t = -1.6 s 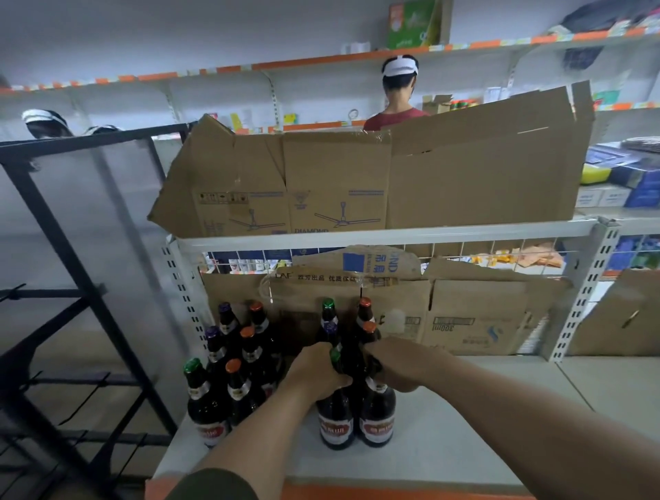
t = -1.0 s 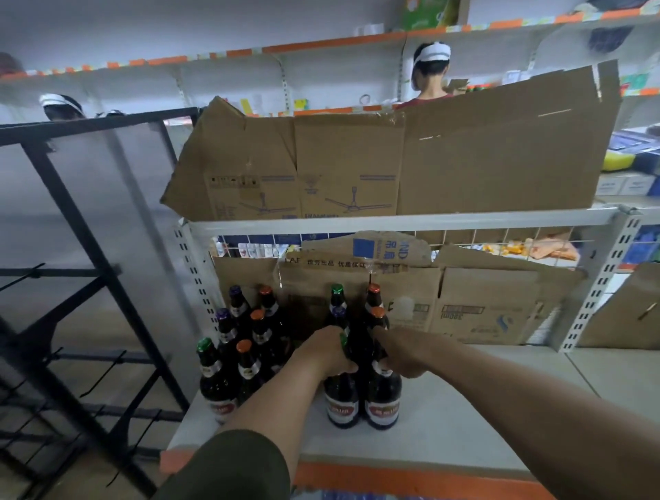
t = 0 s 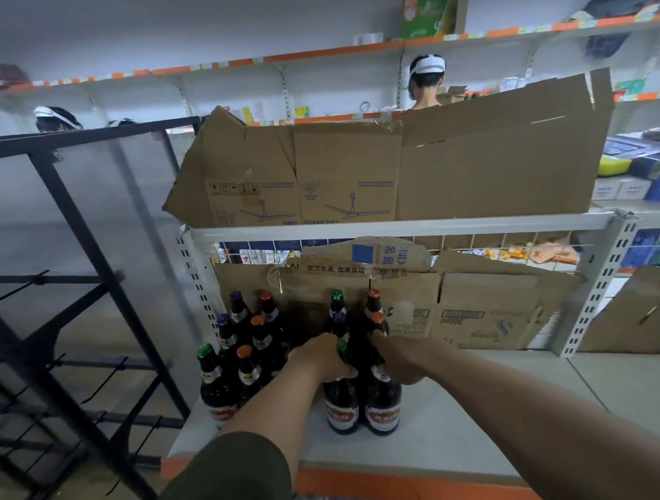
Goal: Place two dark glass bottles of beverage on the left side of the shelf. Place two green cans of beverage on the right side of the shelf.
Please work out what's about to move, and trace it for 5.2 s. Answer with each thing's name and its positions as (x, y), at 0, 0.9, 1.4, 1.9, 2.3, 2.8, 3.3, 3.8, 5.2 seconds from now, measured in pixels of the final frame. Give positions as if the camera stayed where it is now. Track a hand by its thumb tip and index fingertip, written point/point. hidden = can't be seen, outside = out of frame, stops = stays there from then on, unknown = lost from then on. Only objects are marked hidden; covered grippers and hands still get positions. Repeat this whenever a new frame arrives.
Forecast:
dark glass bottle with purple cap: (382, 397) (367, 372) stops
green beverage can: hidden hidden outside outside outside outside outside (606, 325) (442, 348)
green beverage can: hidden hidden hidden outside outside outside outside outside (476, 345)
left hand: (361, 377)/(349, 362) (464, 304)/(440, 288) outside outside outside outside outside (654, 332)/(627, 289) (449, 349)/(440, 323)
right hand: (381, 371)/(382, 348) (508, 349)/(494, 308) outside outside outside outside outside outside (471, 330)/(469, 328)

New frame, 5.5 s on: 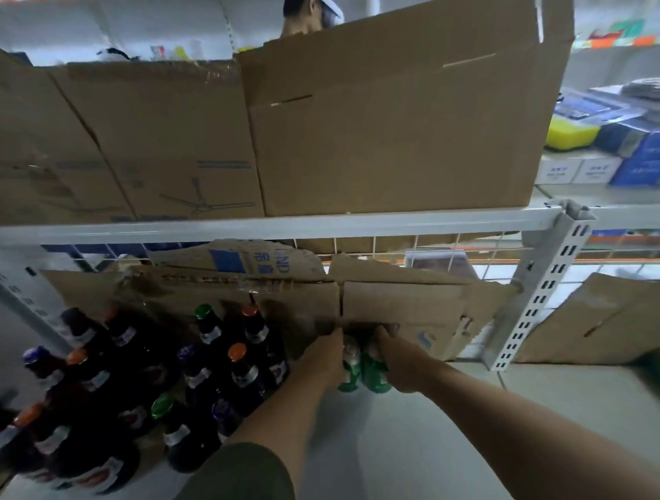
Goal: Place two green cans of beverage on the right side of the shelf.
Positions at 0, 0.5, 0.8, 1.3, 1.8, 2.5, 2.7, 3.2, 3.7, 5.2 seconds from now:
left hand: (347, 371)/(339, 330) (355, 364)/(338, 339) (353, 363)/(338, 339) (350, 362)/(338, 335) (348, 361)/(335, 328) (351, 359)/(336, 328) (350, 359)/(337, 326) (349, 370)/(332, 326) (423, 334)/(411, 305) outside
right hand: (380, 364)/(377, 326) (382, 363)/(387, 341) (392, 364)/(389, 343) (379, 370)/(385, 346) (381, 370)/(386, 348) (382, 372)/(386, 348) (380, 374)/(386, 345) (406, 364)/(400, 342) (498, 353)/(485, 316) outside

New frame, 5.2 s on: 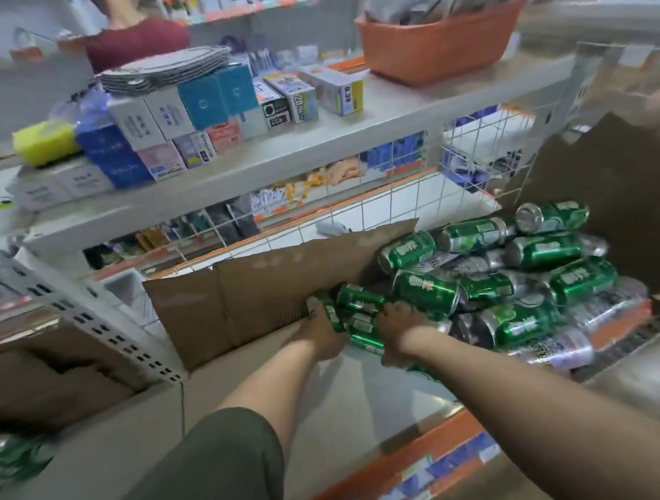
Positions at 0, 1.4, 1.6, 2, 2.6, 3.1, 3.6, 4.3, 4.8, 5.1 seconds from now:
green beverage can: (328, 313) outside outside outside outside outside outside outside (10, 492) (9, 493)
green beverage can: (369, 325) (48, 385) outside outside outside outside outside outside outside outside
left hand: (345, 331)/(314, 300) outside outside outside outside outside outside outside outside outside
right hand: (389, 353)/(386, 324) (45, 418)/(89, 357) outside outside outside outside outside outside outside outside

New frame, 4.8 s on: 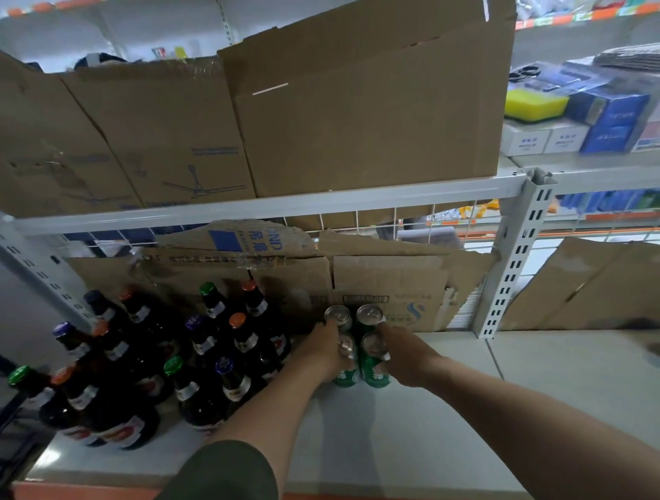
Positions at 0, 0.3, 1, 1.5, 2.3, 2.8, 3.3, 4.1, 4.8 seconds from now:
green beverage can: hidden hidden hidden hidden hidden outside outside outside (568, 345)
green beverage can: hidden hidden hidden hidden hidden hidden outside outside (646, 350)
left hand: (356, 362)/(335, 319) (355, 364)/(335, 318) (355, 367)/(340, 322) (355, 367)/(341, 323) (332, 365)/(314, 319) (415, 328)/(411, 305) outside outside (613, 357)/(573, 317)
right hand: (380, 365)/(374, 335) (377, 367)/(374, 330) (371, 372)/(372, 332) (376, 369)/(372, 321) (394, 373)/(378, 308) (505, 343)/(490, 315) outside outside outside/(649, 327)

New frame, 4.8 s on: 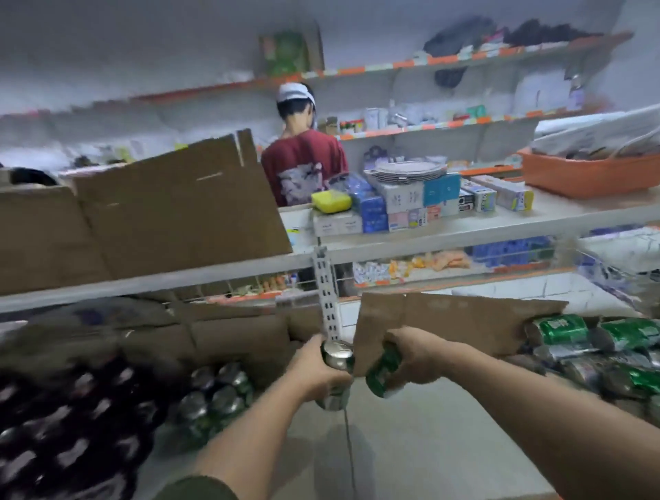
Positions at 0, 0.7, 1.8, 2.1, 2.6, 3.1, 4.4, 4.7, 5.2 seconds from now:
green beverage can: (335, 375) (147, 458) (194, 461) (194, 458) (200, 455) (203, 452) (206, 452) (207, 452) (212, 438)
green beverage can: (385, 372) (207, 438) (194, 465) (197, 460) (202, 449) stops
left hand: (359, 380)/(340, 353) (151, 469)/(138, 445) (182, 466)/(199, 434) (178, 475)/(195, 427) (178, 463)/(196, 418) (182, 460)/(193, 404) (180, 463)/(188, 401) (179, 462)/(185, 401) (188, 420)/(191, 385)
right hand: (388, 385)/(389, 354) (221, 441)/(208, 407) (198, 463)/(206, 424) (198, 457)/(217, 437) (208, 450)/(215, 420) (208, 449)/(224, 396) (203, 451)/(215, 410) (205, 450)/(217, 408) (214, 430)/(248, 376)

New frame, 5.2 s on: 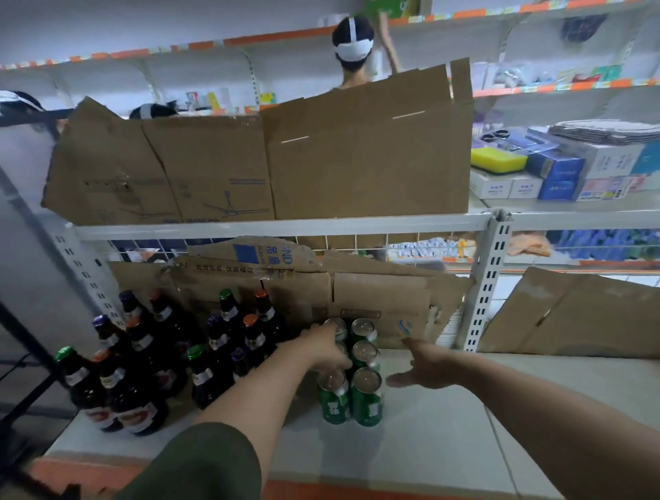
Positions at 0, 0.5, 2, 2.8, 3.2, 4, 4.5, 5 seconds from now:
green beverage can: hidden outside outside (416, 457) (334, 447) (310, 438) (305, 438) (314, 437)
green beverage can: hidden outside outside (502, 450) (399, 448) (362, 456) (349, 452) (351, 444)
left hand: (355, 367)/(342, 334) (504, 392)/(481, 348) outside (406, 444)/(377, 382) (345, 441)/(324, 382) (327, 450)/(331, 380) (318, 447)/(319, 387) (322, 448)/(312, 414)
right hand: (384, 382)/(396, 335) (529, 401)/(536, 377) outside (465, 407)/(460, 396) (399, 430)/(378, 398) (371, 416)/(363, 389) (361, 443)/(345, 414) (361, 431)/(355, 399)

